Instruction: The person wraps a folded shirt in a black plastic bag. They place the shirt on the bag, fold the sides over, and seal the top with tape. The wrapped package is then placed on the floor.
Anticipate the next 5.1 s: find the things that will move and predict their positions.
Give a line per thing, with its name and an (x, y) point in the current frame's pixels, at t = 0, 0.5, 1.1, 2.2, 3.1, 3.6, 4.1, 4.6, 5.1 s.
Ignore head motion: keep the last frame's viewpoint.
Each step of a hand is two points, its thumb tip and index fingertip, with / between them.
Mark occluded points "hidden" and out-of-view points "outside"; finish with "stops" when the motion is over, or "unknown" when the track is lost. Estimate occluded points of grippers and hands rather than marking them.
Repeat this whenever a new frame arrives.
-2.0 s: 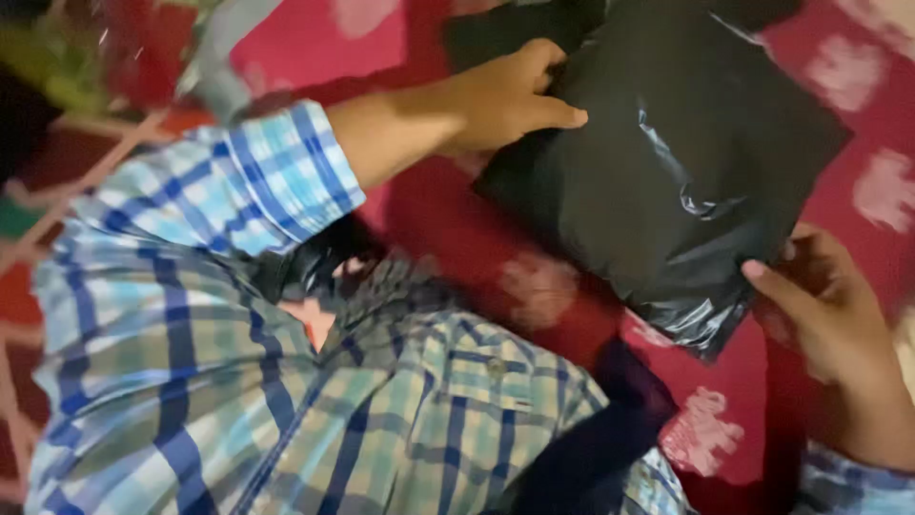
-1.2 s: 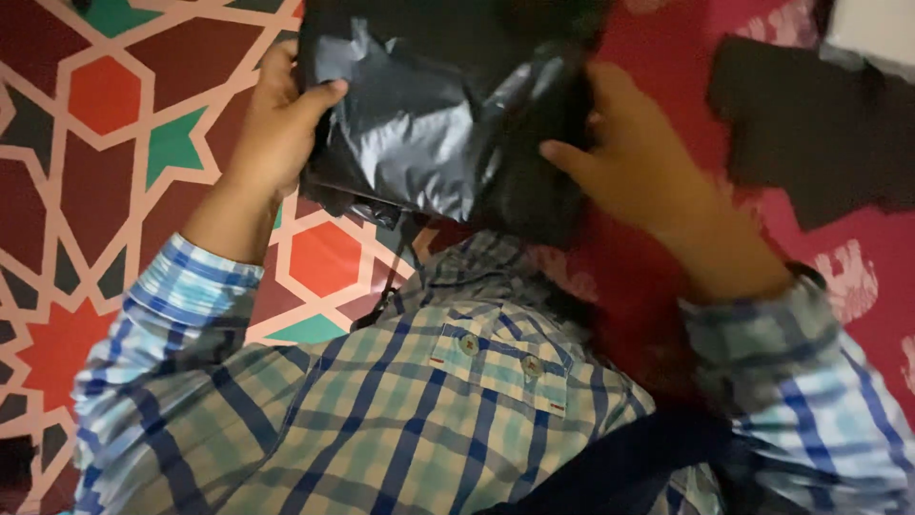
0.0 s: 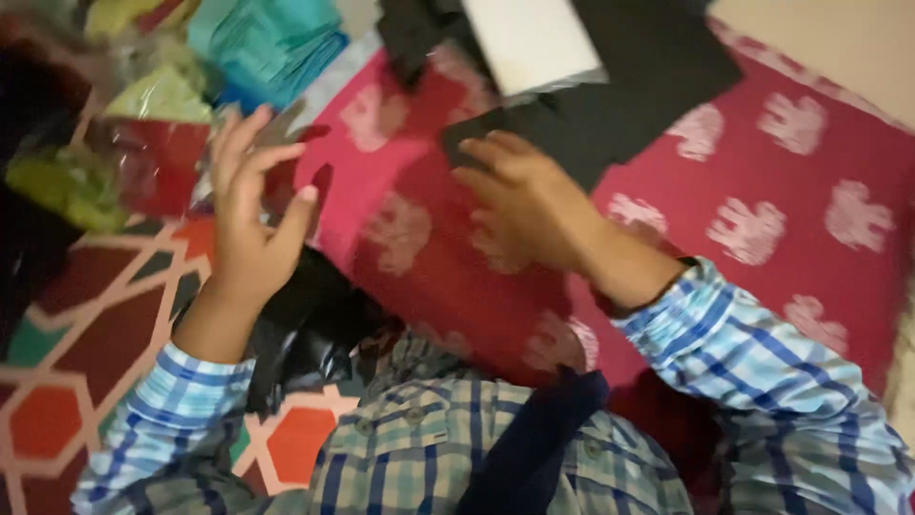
black plastic bag: (615, 86) (615, 86) (684, 31) (726, 6) (736, 5) outside (892, 36) outside (912, 241)
left hand: (312, 183)/(300, 150) (643, 47)/(667, 1) (640, 46)/(615, 31) (700, 46)/(683, 56) (663, 84)/(642, 42) (644, 93)/(637, 48) (649, 98)/(638, 58) (695, 160)/(755, 107) (713, 246)/(730, 219)
right hand: (472, 218)/(456, 178) (760, 43)/(795, 30) (784, 16)/(798, 4) (764, 43)/(758, 38) (839, 30)/(824, 16) (907, 18)/outside outside outside outside

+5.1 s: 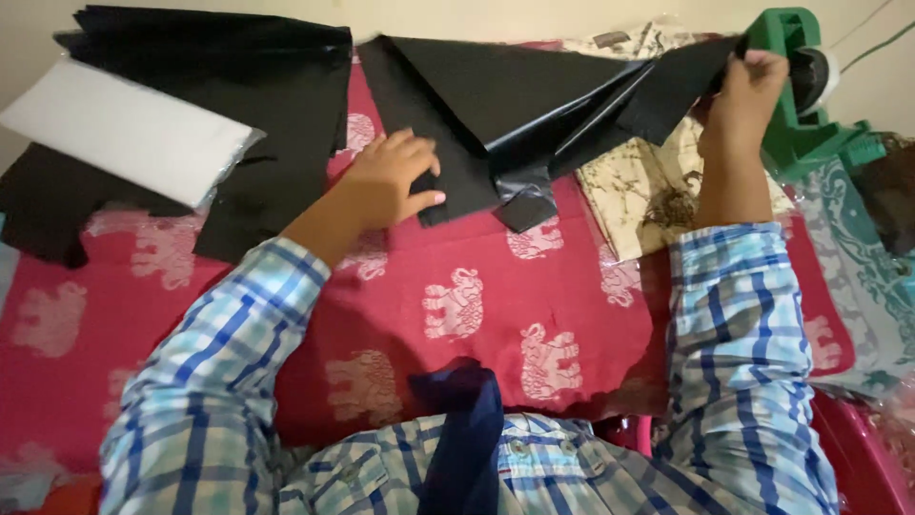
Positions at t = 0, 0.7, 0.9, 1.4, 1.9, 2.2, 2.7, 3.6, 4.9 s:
black plastic bag: (522, 114) (489, 208) (496, 209) (474, 220) (465, 202) (478, 202) (452, 206) (484, 228) (484, 228)
folded cream batik shirt in clear sleeve: (665, 164) (665, 164) (665, 164) (665, 164) (665, 164) (665, 164) (665, 164) (665, 164) (484, 174)
left hand: (440, 200)/(433, 172) (436, 289)/(458, 270) (432, 293)/(445, 272) (497, 362)/(508, 314) (491, 325)/(505, 270) (453, 304)/(460, 244) (462, 331)/(480, 263) (442, 306)/(442, 225) (387, 257)/(375, 188)
right hand: (737, 56)/(749, 59) (628, 112)/(635, 96) (520, 263)/(520, 223) unknown

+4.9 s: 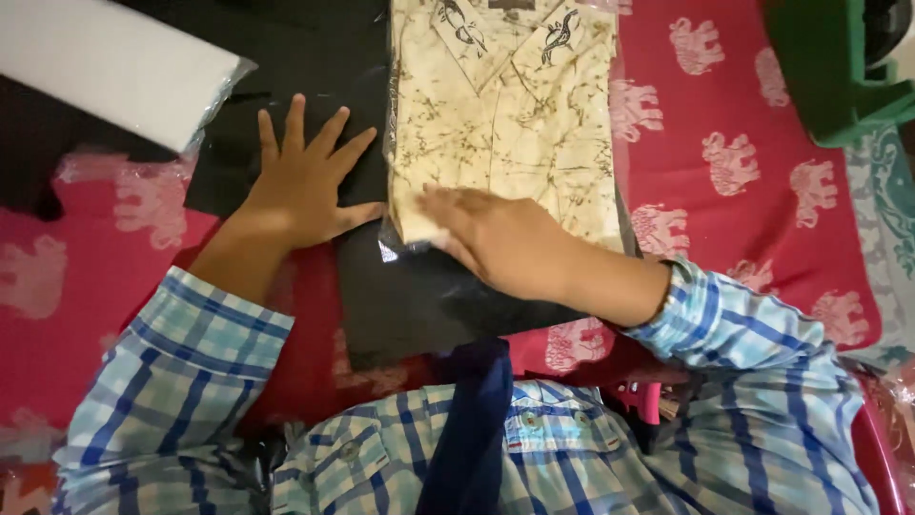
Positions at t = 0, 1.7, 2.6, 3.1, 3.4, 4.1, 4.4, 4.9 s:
black plastic bag: (465, 265) (475, 152) (473, 144) (476, 161) (476, 161) (476, 161) (477, 191) (477, 197)
folded cream batik shirt in clear sleeve: (503, 122) (473, 190) (473, 190) (471, 180) (475, 140) (473, 155) (471, 160) (475, 167)
left hand: (384, 213)/(370, 133) (354, 191)/(336, 123) (347, 177)/(335, 93) (351, 172)/(339, 96) (355, 166)/(337, 92) (353, 181)/(375, 143) (429, 345)/(451, 266) (425, 324)/(431, 290)
right hand: (442, 243)/(417, 201) outside outside (541, 201)/(512, 121) (547, 172)/(525, 96) (565, 145)/(558, 111) (543, 348)/(497, 273) (559, 308)/(517, 264)

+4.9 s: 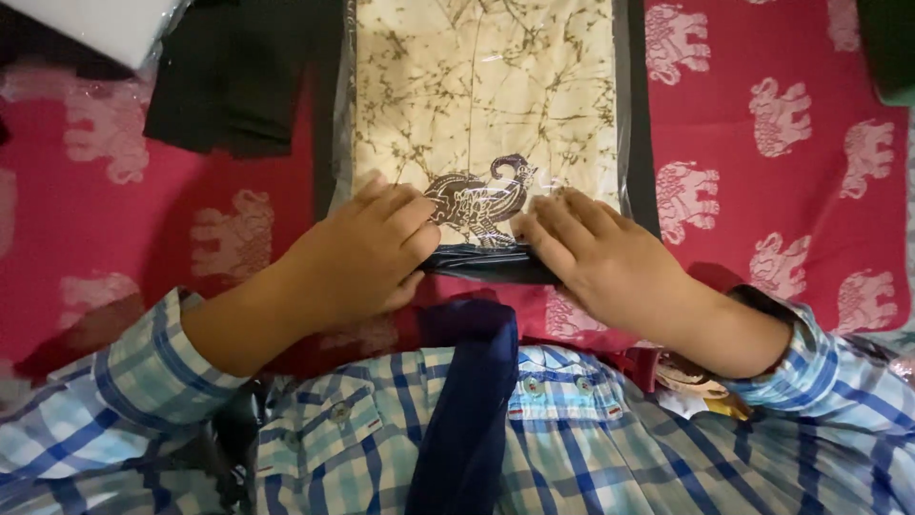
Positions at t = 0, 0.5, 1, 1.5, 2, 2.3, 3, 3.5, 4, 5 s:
black plastic bag: (483, 136) (486, 133) (499, 259) (495, 131) (518, 146) (494, 146) (495, 261) (522, 42) (505, 25) (508, 76)
folded cream batik shirt in clear sleeve: (483, 100) (489, 101) (499, 109) (502, 1) (507, 20) (492, 134) (488, 120) outside outside outside
left hand: (417, 276)/(426, 240) (402, 257)/(418, 233) (404, 251)/(424, 271) (399, 33)/(421, 39) (361, 157)/(389, 136) (354, 318)/(384, 312) (375, 281)/(396, 289) outside outside (382, 17)/outside
right hand: (563, 267)/(522, 217) (598, 246)/(543, 224) (632, 249)/(613, 265) (609, 70)/(580, 93) (694, 57)/(615, 92) (570, 275)/(520, 229) (562, 230)/(530, 233) outside outside (634, 0)/(614, 6)

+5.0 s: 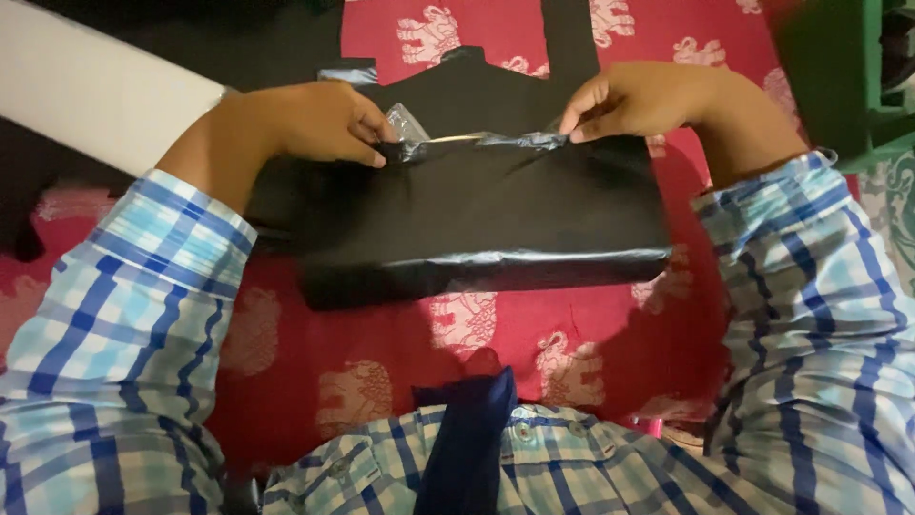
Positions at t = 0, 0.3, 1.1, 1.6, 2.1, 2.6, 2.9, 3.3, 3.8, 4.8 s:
black plastic bag: (483, 200) (479, 199) (475, 208) (476, 206) (480, 207) (475, 213) (474, 212) (471, 214) (471, 219) (469, 222)
left hand: (379, 162)/(391, 142) (371, 161)/(393, 129) (404, 185)/(390, 138) (376, 168)/(355, 183) (428, 209)/(422, 142) (480, 290)/(481, 187) (473, 260)/(455, 154) (420, 197)/(422, 142) (416, 199)/(414, 154) (410, 181)/(377, 192)
right hand: (579, 138)/(565, 141) (566, 125)/(557, 129) (548, 209)/(547, 151) (560, 160)/(554, 143) (548, 137)/(547, 131) (513, 208)/(494, 122) (492, 235)/(469, 148) (511, 182)/(487, 139) (531, 165)/(528, 139) (545, 165)/(552, 163)

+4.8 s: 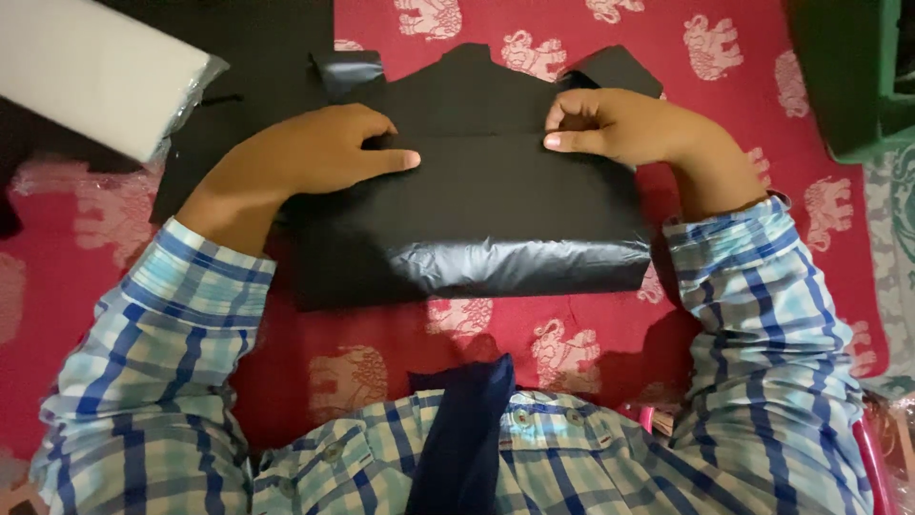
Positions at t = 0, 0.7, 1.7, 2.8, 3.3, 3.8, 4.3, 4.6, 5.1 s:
black plastic bag: (472, 200) (472, 204) (467, 205) (471, 206) (471, 203) (470, 211) (467, 210) (465, 213) (468, 229)
left hand: (415, 156)/(381, 166) (384, 156)/(347, 173) (438, 184)/(431, 122) (451, 214)/(446, 142) (457, 220)/(443, 149) (463, 227)/(436, 169) (434, 194)/(437, 164) (441, 191)/(440, 156) (446, 241)/(428, 203)
right hand: (550, 144)/(556, 144) (576, 155)/(555, 143) (566, 153)/(564, 146) (501, 177)/(506, 142) (462, 106)/(459, 75) (457, 87)/(452, 54) (469, 131)/(467, 113) (470, 140)/(466, 132) (486, 220)/(477, 205)

